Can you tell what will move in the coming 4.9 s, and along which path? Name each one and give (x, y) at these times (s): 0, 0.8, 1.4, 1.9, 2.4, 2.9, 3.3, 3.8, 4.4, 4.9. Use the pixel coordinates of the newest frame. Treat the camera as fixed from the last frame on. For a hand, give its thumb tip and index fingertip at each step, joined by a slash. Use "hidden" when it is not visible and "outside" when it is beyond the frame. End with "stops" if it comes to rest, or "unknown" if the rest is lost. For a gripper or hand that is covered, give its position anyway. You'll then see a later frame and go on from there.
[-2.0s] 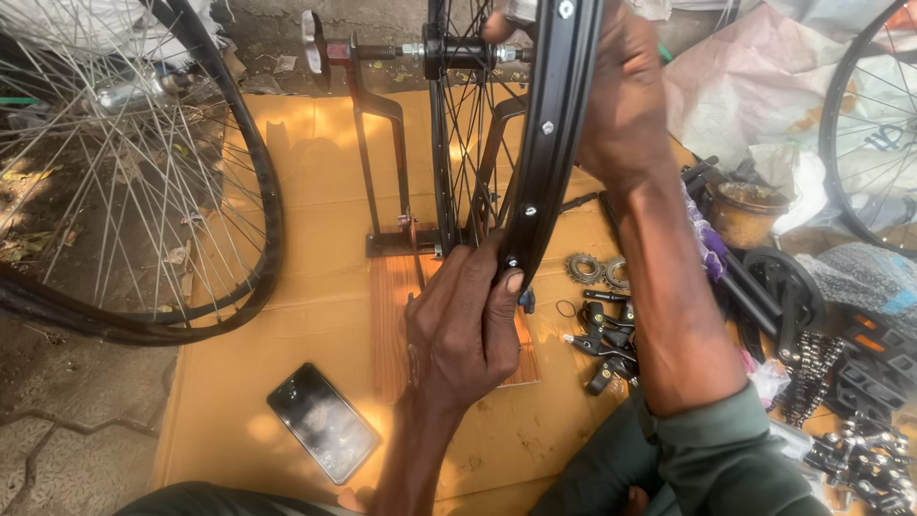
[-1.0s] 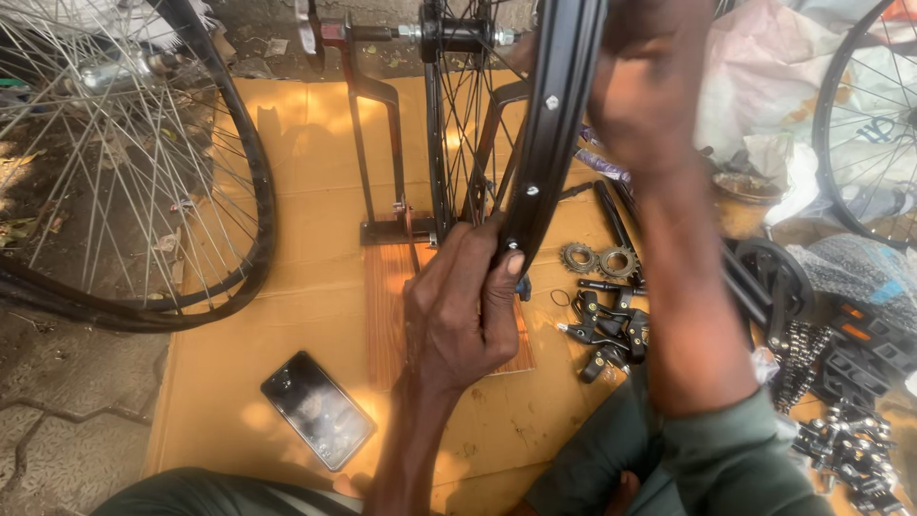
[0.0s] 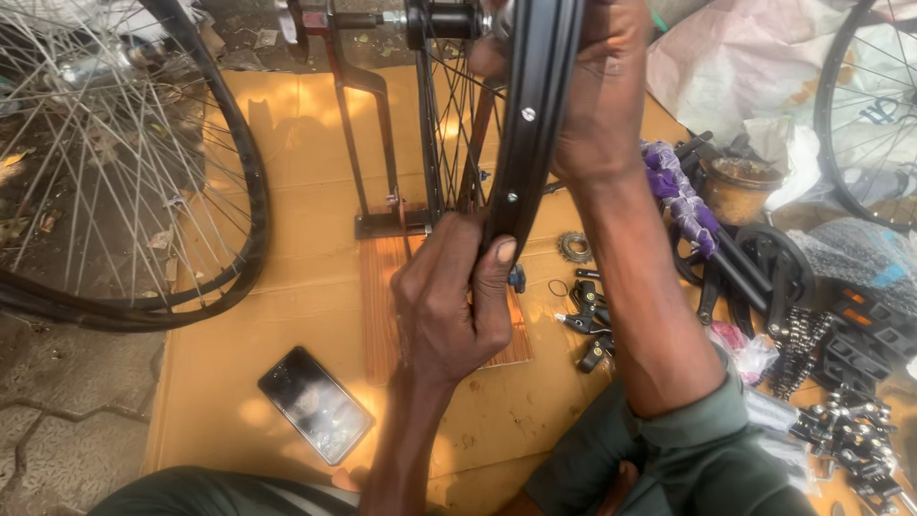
black spoked bicycle wheel: (497, 83) (495, 94) (465, 226) (458, 308) (453, 265) (453, 258) (437, 264) (419, 277) (404, 278) (447, 220)
round silver spoke key: (502, 20) (553, 261) (567, 331) (541, 360) (527, 347) (524, 345) (516, 348) (510, 356) (502, 358) (505, 350)
left hand: (500, 232)/(501, 233) (504, 243)/(500, 236) (338, 285)/(380, 269) (434, 326)/(428, 289) (478, 281)/(419, 289) (476, 275)/(421, 296) (457, 291)/(407, 308) (440, 315)/(388, 332) (420, 321)/(373, 337) (324, 288)/(337, 352)
right hand: (552, 6)/(498, 8) (557, 14)/(552, 35) (550, 334)/(559, 333) (531, 361)/(541, 365) (515, 347)/(525, 351) (511, 344)/(522, 350) (503, 349)/(515, 353) (498, 357)/(511, 364) (492, 361)/(505, 368) (496, 353)/(508, 360)

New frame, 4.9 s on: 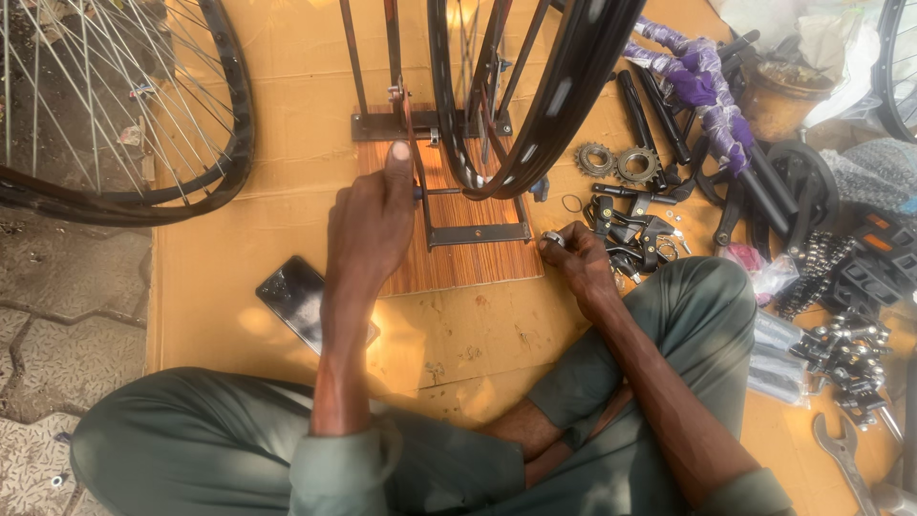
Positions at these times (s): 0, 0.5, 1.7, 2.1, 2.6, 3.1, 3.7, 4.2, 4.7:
black spoked bicycle wheel: (527, 72) (530, 51) outside outside outside outside outside outside outside
round silver spoke key: (552, 238) (553, 218) (553, 192) (550, 183) (554, 180) (590, 131) (631, 63) (614, 12) hidden
left hand: (395, 143)/(401, 219) (430, 161)/(429, 151) (570, 25)/(533, 61) outside outside (603, 10)/(575, 32) (532, 129)/(531, 109) (570, 79)/(557, 66) (571, 26)/outside
right hand: (542, 241)/(554, 248) (544, 222)/(553, 229) (543, 194)/(557, 202) (541, 186)/(553, 193) (545, 183)/(557, 189) (602, 132)/(591, 133) (612, 92)/(671, 27) (597, 46)/outside outside

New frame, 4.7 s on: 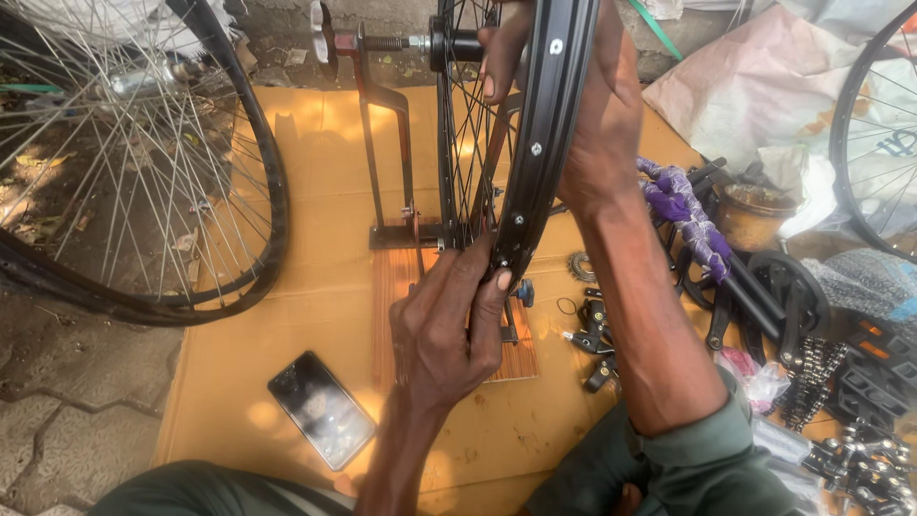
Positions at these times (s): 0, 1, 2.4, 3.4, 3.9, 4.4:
black spoked bicycle wheel: (512, 100) (493, 103) (481, 163) (467, 134) stops
round silver spoke key: hidden hidden hidden (471, 65) (476, 83) hidden
left hand: (496, 269)/(492, 229) (494, 241)/(463, 195) (471, 286)/(467, 288) (474, 272)/(470, 278) (466, 275)/(459, 288) (471, 276)/(451, 237)
right hand: (551, 33)/(508, 27) (536, 54)/(553, 28) unknown

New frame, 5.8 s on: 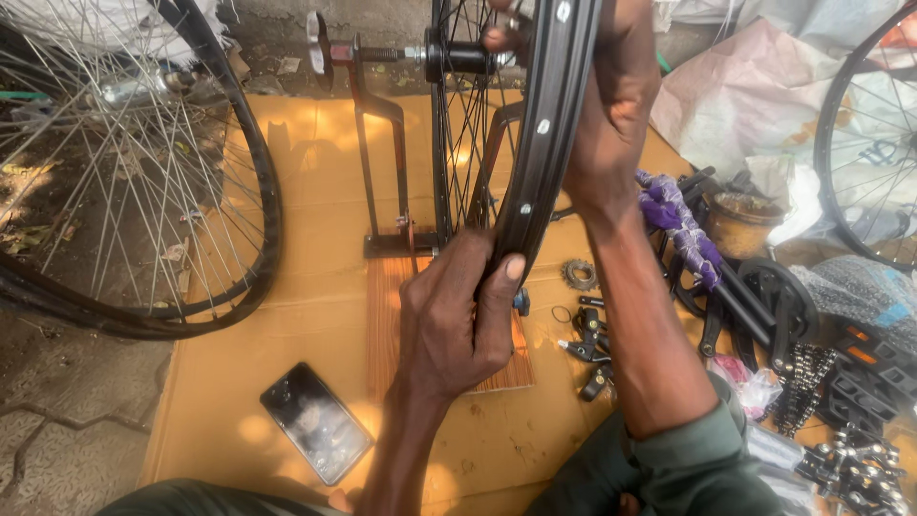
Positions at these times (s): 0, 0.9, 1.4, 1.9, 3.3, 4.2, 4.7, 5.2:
black spoked bicycle wheel: (513, 106) (509, 103) (495, 115) (485, 219) (461, 279) (463, 252) (487, 233) (499, 250)
round silver spoke key: (521, 17) (512, 56) (508, 72) (582, 197) (523, 348) (521, 338) stops
left hand: (510, 255)/(507, 254) (510, 237)/(508, 228) (504, 231)/(502, 222) (428, 282)/(449, 286) (488, 266)/(493, 249) (501, 234)/(491, 244) (499, 250)/(465, 272) (504, 220)/(493, 218)
right hand: (557, 46)/(546, 27) (556, 77)/(511, 62) (498, 61)/(544, 63) (583, 201)/(594, 206) (514, 353)/(524, 355) (514, 343)/(522, 345) stops

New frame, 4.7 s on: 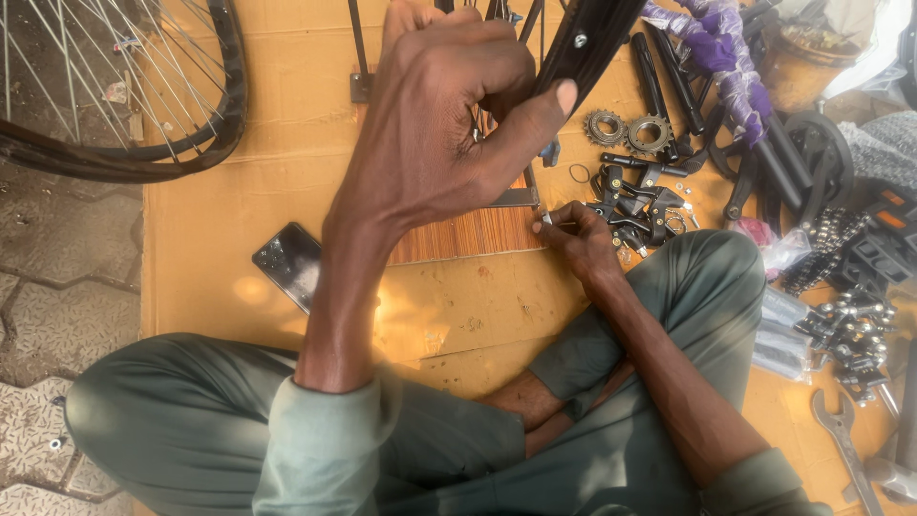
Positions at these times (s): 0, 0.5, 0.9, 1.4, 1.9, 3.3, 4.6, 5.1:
black spoked bicycle wheel: (559, 43) (583, 75) (614, 28) outside outside outside outside outside
round silver spoke key: (546, 219) (549, 220) (554, 222) (507, 298) (693, 111) hidden hidden hidden
left hand: (581, 75)/(509, 123) outside/(573, 9) outside outside (646, 11)/(609, 2) (589, 54)/(584, 51) (588, 33)/(575, 44) (607, 1)/outside
right hand: (533, 224)/(544, 226) (537, 225)/(547, 226) (540, 235)/(549, 234) (508, 327)/(508, 319) (656, 147)/(700, 102) outside outside outside

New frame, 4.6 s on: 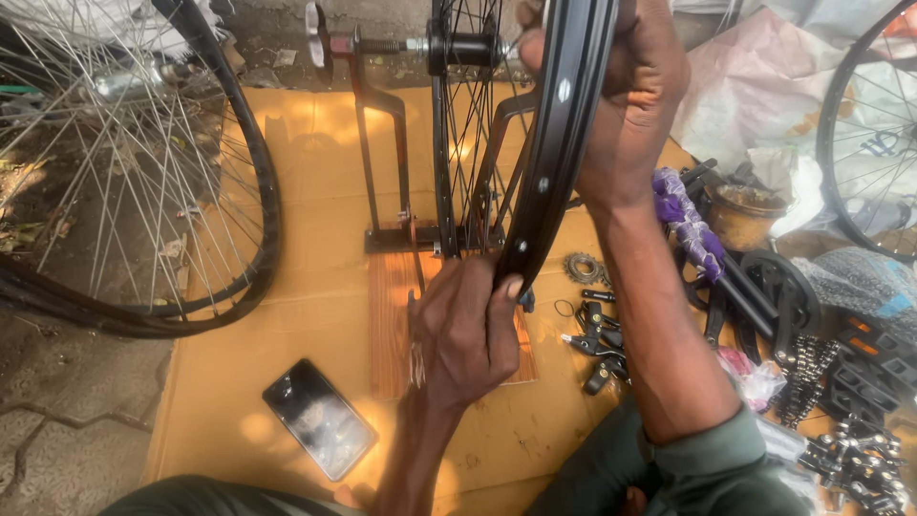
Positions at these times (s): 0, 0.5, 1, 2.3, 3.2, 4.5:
black spoked bicycle wheel: (519, 103) (519, 106) (515, 103) (517, 101) (512, 165) (497, 261)
round silver spoke key: hidden hidden hidden (530, 49) (596, 124) (531, 349)
left hand: (512, 264)/(506, 268) (520, 250)/(514, 223) (513, 246)/(510, 231) (510, 248)/(504, 258) (458, 282)/(477, 269) (513, 244)/(470, 261)
right hand: (550, 38)/(573, 23) (578, 17)/(540, 32) (601, 62)/(578, 50) (512, 55)/(554, 45) (575, 142)/(585, 141) (522, 356)/(530, 353)

